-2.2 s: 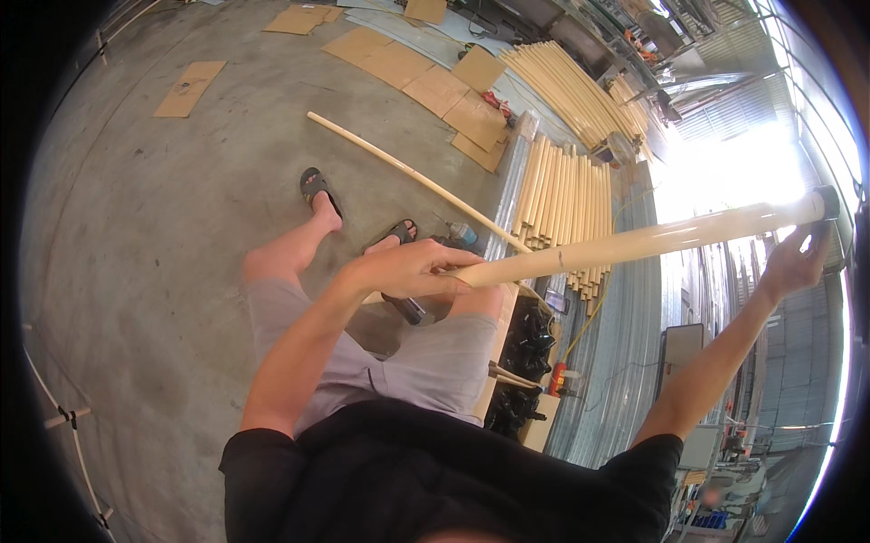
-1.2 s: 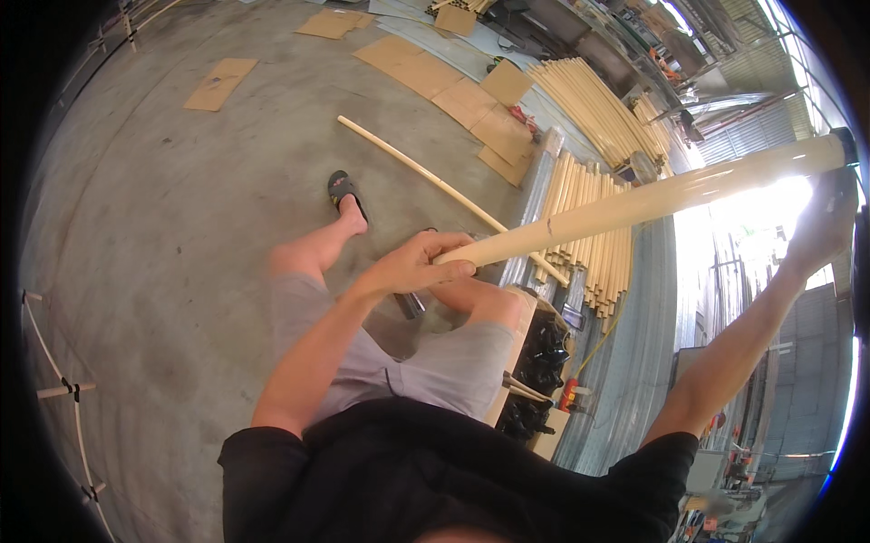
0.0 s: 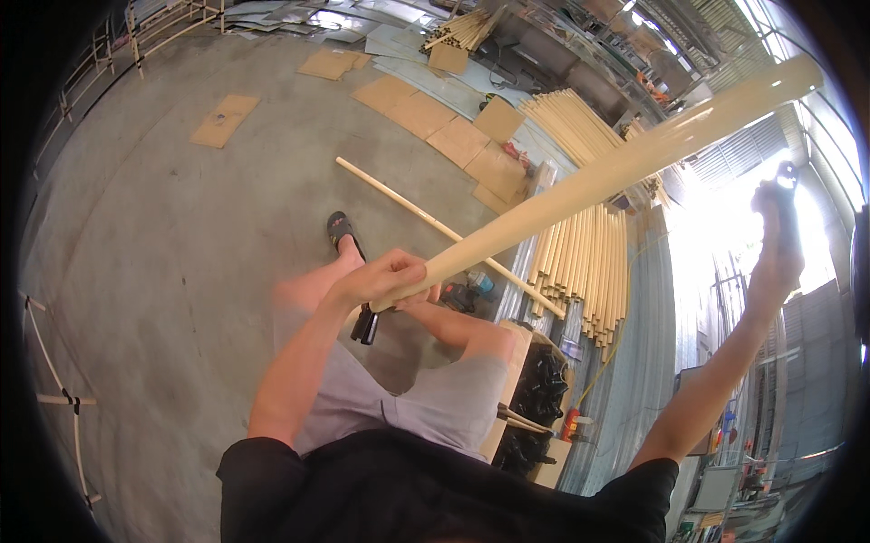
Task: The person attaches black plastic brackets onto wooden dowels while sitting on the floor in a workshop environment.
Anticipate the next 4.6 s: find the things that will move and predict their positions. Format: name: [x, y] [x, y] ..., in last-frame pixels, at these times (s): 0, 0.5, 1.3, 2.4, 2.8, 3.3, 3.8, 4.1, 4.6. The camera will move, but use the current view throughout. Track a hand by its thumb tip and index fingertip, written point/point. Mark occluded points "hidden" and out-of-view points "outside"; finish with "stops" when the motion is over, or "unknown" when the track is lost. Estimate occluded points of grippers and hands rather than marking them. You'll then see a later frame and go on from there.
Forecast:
long beige dowel: [557, 201] [489, 162] [512, 113] [556, 146] [563, 144] [557, 153] [547, 139] [544, 130] [541, 126]
black plastic bracket: [776, 193] [615, 196] [556, 183] [544, 242] [536, 239] [534, 235] [517, 223] [512, 222] [506, 226]
black plastic bracket: [366, 326] [353, 316] [402, 282] hidden hidden hidden hidden hidden [397, 286]
left hand: [420, 266]/[426, 298] [400, 238]/[424, 259] [472, 199]/[485, 182] [509, 215]/[513, 194] [510, 213]/[511, 203] [511, 214]/[515, 194] [500, 205]/[497, 186] [496, 204]/[493, 184] [490, 207]/[491, 185]
right hand: [767, 202]/[769, 182] [612, 221]/[634, 177] [558, 211]/[566, 177] [566, 236]/[537, 252] [556, 232]/[531, 249] [556, 226]/[526, 246] [540, 214]/[506, 225] [535, 215]/[501, 223] [529, 219]/[495, 229]

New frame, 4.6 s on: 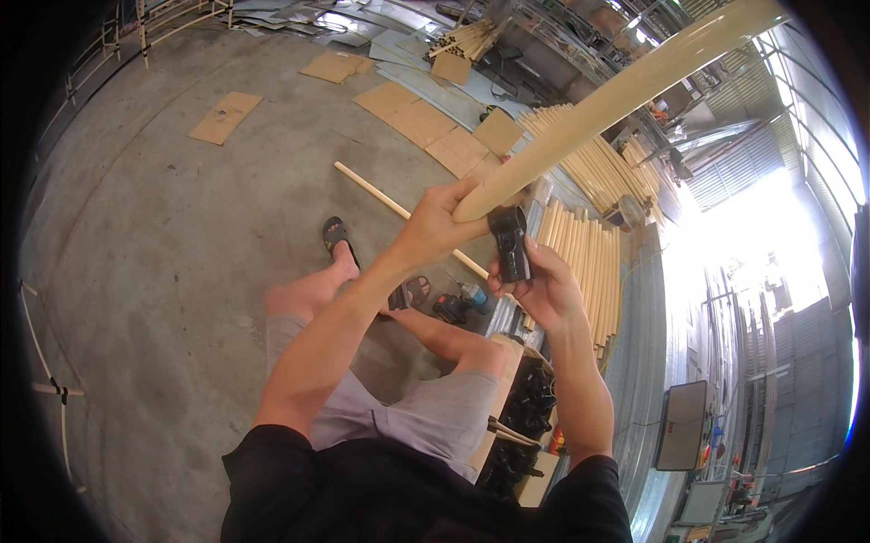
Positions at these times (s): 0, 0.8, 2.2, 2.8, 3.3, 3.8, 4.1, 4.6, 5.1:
long beige dowel: [551, 145] [540, 160] [339, 155] [325, 133] [321, 132] [335, 135] [355, 129] [342, 134] [330, 131]
black plastic bracket: [510, 243] [502, 258] [417, 288] [400, 282] [392, 282] [394, 281] [403, 283] [424, 222] [405, 198]
black plastic bracket: [398, 297] [390, 298] [358, 248] [351, 251] [353, 250] [358, 251] [354, 259] [344, 273] [340, 273]
left hand: [495, 224]/[497, 201] [485, 234]/[500, 211] [349, 267]/[347, 246] [351, 267]/[344, 247] [353, 265]/[346, 249] [356, 263]/[351, 242] [350, 270]/[349, 248] [340, 286]/[339, 264] [336, 286]/[336, 263]
right hand: [533, 237]/[499, 246] [523, 256]/[495, 256] [428, 284]/[415, 288] [410, 279]/[397, 283] [402, 277]/[390, 283] [403, 277]/[390, 283] [411, 278]/[399, 284] [435, 223]/[419, 229] [429, 195]/[395, 202]

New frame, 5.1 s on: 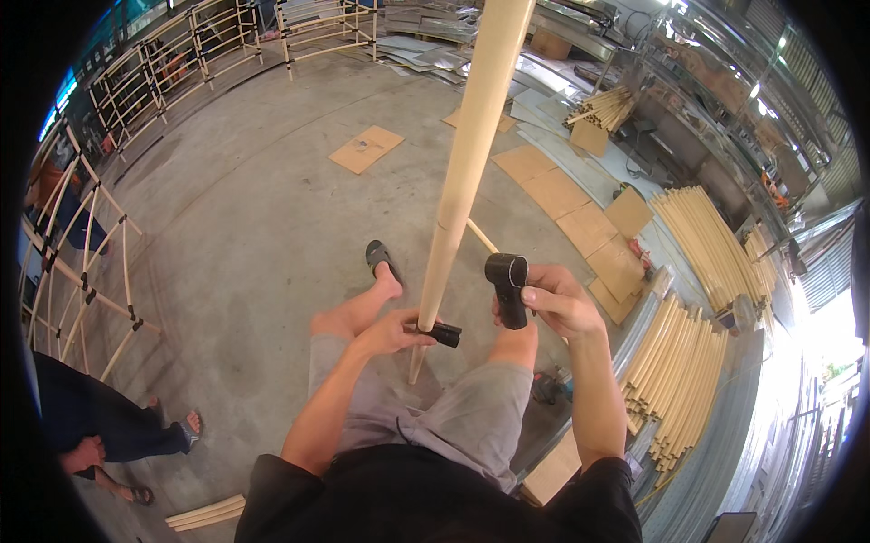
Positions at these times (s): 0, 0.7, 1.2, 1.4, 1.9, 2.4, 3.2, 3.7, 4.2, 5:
long beige dowel: [457, 197] [500, 194] [484, 194] [485, 204] [492, 131] [511, 135] [542, 183] [560, 208] [556, 210] [531, 158]
black plastic bracket: [507, 288] [672, 38] outside hidden hidden hidden hidden hidden hidden outside
black plastic bracket: [440, 333] [445, 345] [441, 349] [440, 351] [435, 349] [443, 348] [444, 350] [446, 358] [444, 354] [449, 344]
left hand: [433, 343]/[439, 322] [434, 355]/[446, 335] [430, 359]/[442, 339] [428, 362]/[440, 342] [425, 358]/[437, 343] [431, 356]/[441, 339] [433, 359]/[445, 342] [435, 365]/[450, 348] [436, 361]/[450, 344] [441, 352]/[451, 336]
right hand: [527, 292]/[499, 288] [658, 68]/[672, 34] unknown

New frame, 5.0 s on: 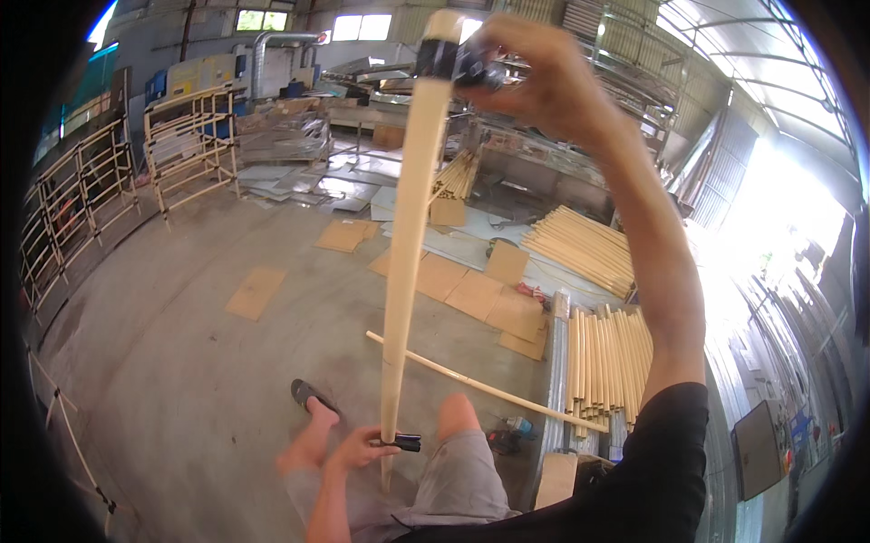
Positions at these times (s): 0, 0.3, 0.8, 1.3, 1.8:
long beige dowel: [404, 265] [399, 284] [464, 287] [464, 288] [485, 301]
black plastic bracket: [455, 62] [409, 159] [425, 325] [432, 345] [447, 367]
black plastic bracket: [402, 443] [396, 437] [413, 443] [401, 445] [422, 440]
left hand: [399, 451]/[401, 435] [391, 445]/[395, 430] [408, 441]/[414, 428] [433, 386]/[436, 368] [452, 382]/[449, 365]
right hand: [474, 88]/[470, 52] [433, 179]/[424, 147] [437, 324]/[425, 306] [454, 344]/[446, 325] [465, 358]/[463, 344]

